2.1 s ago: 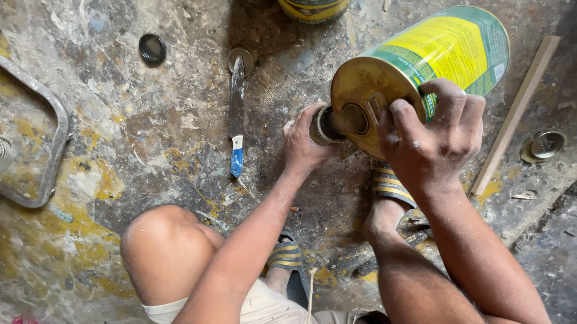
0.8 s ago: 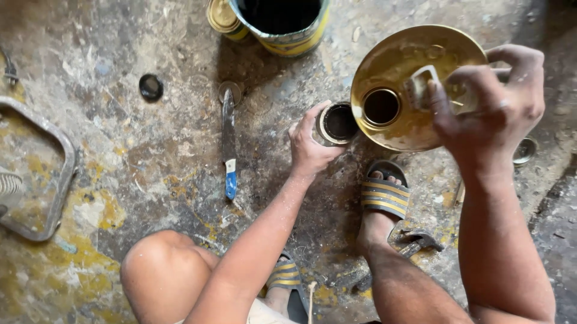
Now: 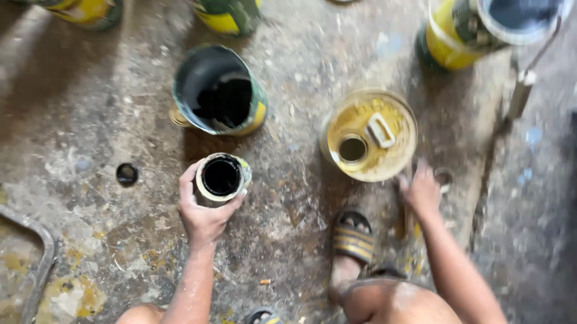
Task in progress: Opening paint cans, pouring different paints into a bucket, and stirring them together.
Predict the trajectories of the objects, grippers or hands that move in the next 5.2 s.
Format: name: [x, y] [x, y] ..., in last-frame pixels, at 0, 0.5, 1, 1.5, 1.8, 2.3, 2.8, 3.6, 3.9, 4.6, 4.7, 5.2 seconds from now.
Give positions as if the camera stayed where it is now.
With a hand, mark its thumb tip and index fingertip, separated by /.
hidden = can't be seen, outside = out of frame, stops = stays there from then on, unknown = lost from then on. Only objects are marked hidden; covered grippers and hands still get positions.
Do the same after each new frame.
small open can of black paint: [221, 179] [105, 174] [108, 140] [114, 130] [153, 113] [168, 99] [164, 99] [162, 98] [156, 100] [151, 99] [151, 98] [157, 97]
long wooden stirring stick: [408, 193] [447, 122] [257, 52] [135, 98] [151, 70] [172, 61] [161, 58] [165, 53] [147, 48] [153, 63] [151, 68] [161, 59]
left hand: [247, 193]/[206, 164] [143, 187]/[77, 161] [138, 157]/[80, 125] [138, 146]/[97, 116] [168, 133]/[139, 97] [182, 121]/[155, 81] [179, 120]/[151, 79] [177, 119]/[149, 79] [173, 121]/[143, 79] [167, 119]/[139, 78] [167, 118]/[139, 78] [169, 117]/[144, 78]
right hand: [400, 179]/[421, 163] [455, 113]/[430, 99] [260, 66]/[255, 37] [88, 128]/[98, 116] [120, 111]/[123, 107] [134, 88]/[130, 87] [138, 91]/[133, 87] [126, 88]/[123, 86] [123, 86]/[122, 83] [112, 94]/[111, 92] [114, 101]/[112, 100] [128, 101]/[128, 97]

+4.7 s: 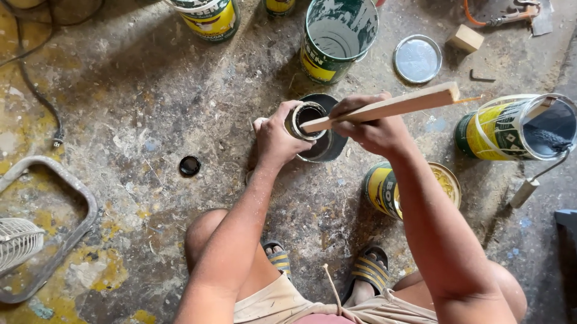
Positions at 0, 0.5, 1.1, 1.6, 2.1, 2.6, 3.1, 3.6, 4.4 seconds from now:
long wooden stirring stick: [379, 110] [383, 106] [379, 95] [380, 101] [369, 99] [365, 100] [369, 107] [373, 105] [366, 95]
right hand: [331, 123]/[328, 122] [335, 126]/[333, 122] [336, 112]/[332, 106] [330, 119]/[329, 117] [336, 118]/[332, 117] [340, 117]/[338, 104] [326, 122]/[322, 119] [337, 124]/[332, 121] [333, 115]/[329, 112]

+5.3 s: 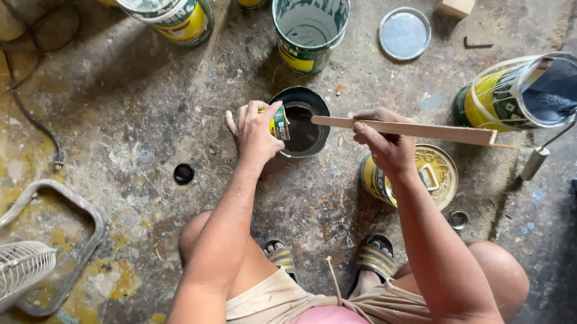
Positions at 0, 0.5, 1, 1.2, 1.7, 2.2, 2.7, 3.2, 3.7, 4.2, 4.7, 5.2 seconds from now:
small open can of black paint: [274, 121] [282, 127] [282, 121] [281, 121] [274, 123] [272, 129] [278, 128] [268, 127] [270, 125] [259, 128] [258, 131] [278, 139]
long wooden stirring stick: [401, 129] [395, 132] [372, 137] [367, 143] [385, 148] [380, 158] [360, 128] [372, 149] [370, 155] [369, 155] [383, 161] [356, 172]
left hand: [277, 144]/[278, 106] [273, 138]/[281, 111] [276, 135]/[283, 104] [274, 134]/[284, 103] [271, 145]/[277, 101] [274, 154]/[273, 112] [283, 146]/[285, 109] [260, 145]/[273, 113] [261, 135]/[275, 110] [267, 148]/[259, 111] [268, 153]/[254, 113] [281, 159]/[284, 120]
right hand: [355, 125]/[353, 120] [358, 128]/[363, 122] [344, 139]/[347, 126] [344, 142]/[343, 142] [362, 144]/[364, 136] [360, 151]/[357, 152] [333, 132]/[330, 125] [353, 146]/[355, 137] [356, 150]/[355, 142] [353, 153]/[353, 146] [359, 150]/[361, 148] [340, 161]/[332, 164]

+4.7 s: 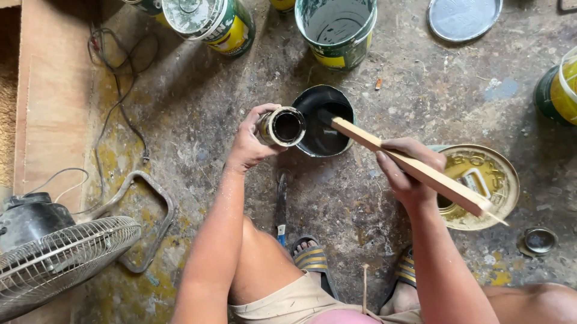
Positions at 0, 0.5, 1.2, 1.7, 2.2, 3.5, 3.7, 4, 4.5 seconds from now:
small open can of black paint: [281, 127] [299, 135] [304, 124] [299, 121] [301, 127] [305, 118] [306, 113] [301, 89] [293, 128]
long wooden stirring stick: [406, 163] [359, 176] [408, 160] [400, 160] [360, 174] [405, 172] [414, 171] [413, 179] [435, 184]
left hand: [291, 148]/[277, 109] [303, 154]/[304, 116] [296, 141]/[309, 108] [291, 137]/[304, 105] [304, 145]/[311, 104] [300, 134]/[308, 104] [303, 134]/[305, 90] [310, 114]/[295, 68] [306, 152]/[289, 112]
right hand: [378, 150]/[380, 147] [343, 162]/[333, 165] [387, 157]/[390, 140] [380, 152]/[379, 146] [350, 160]/[331, 158] [386, 163]/[386, 157] [391, 162]/[395, 158] [393, 168]/[403, 163] [409, 168]/[423, 164]

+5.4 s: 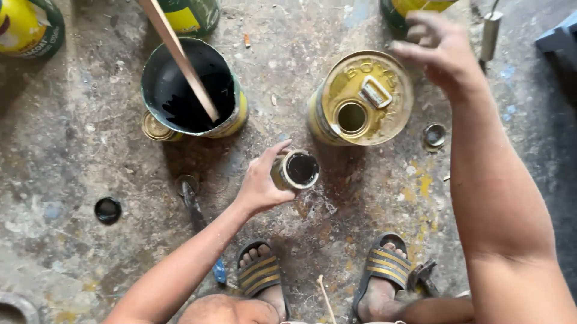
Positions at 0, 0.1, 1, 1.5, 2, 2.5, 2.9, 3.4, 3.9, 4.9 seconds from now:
large green and yellow can with gold spouted top: [361, 99] [361, 99] [321, 123] [295, 138] [281, 141] [274, 144] [270, 145] [268, 145] [265, 147] [256, 150]
small open can of black paint: [296, 170] [297, 165] [282, 170] [275, 177] [271, 180] stops
left hand: [296, 195]/[289, 140] [299, 189]/[290, 136] [291, 190]/[274, 150] [287, 193]/[267, 159] [285, 192]/[264, 163] [287, 191]/[264, 166] [288, 193]/[265, 166] stops
right hand: [397, 50]/[408, 14] [386, 81]/[389, 41] [336, 115]/[338, 76] [312, 135]/[304, 96] [296, 140]/[288, 113] [288, 147]/[277, 123] [285, 147]/[277, 123] [286, 148]/[274, 125] stops

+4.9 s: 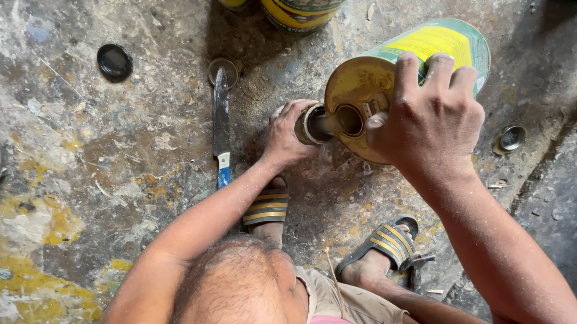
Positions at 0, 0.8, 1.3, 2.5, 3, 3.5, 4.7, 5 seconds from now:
large green and yellow can with gold spouted top: [405, 89] [403, 91] [410, 91] outside stops
small open can of black paint: [314, 124] [313, 123] [315, 123] outside outside outside outside outside
left hand: [320, 146]/[315, 102] [321, 143]/[314, 101] [326, 141]/[317, 99] [403, 67]/outside outside outside outside outside
right hand: [389, 97]/[412, 64] [389, 99]/[412, 65] [398, 93]/[425, 65] outside outside outside unknown

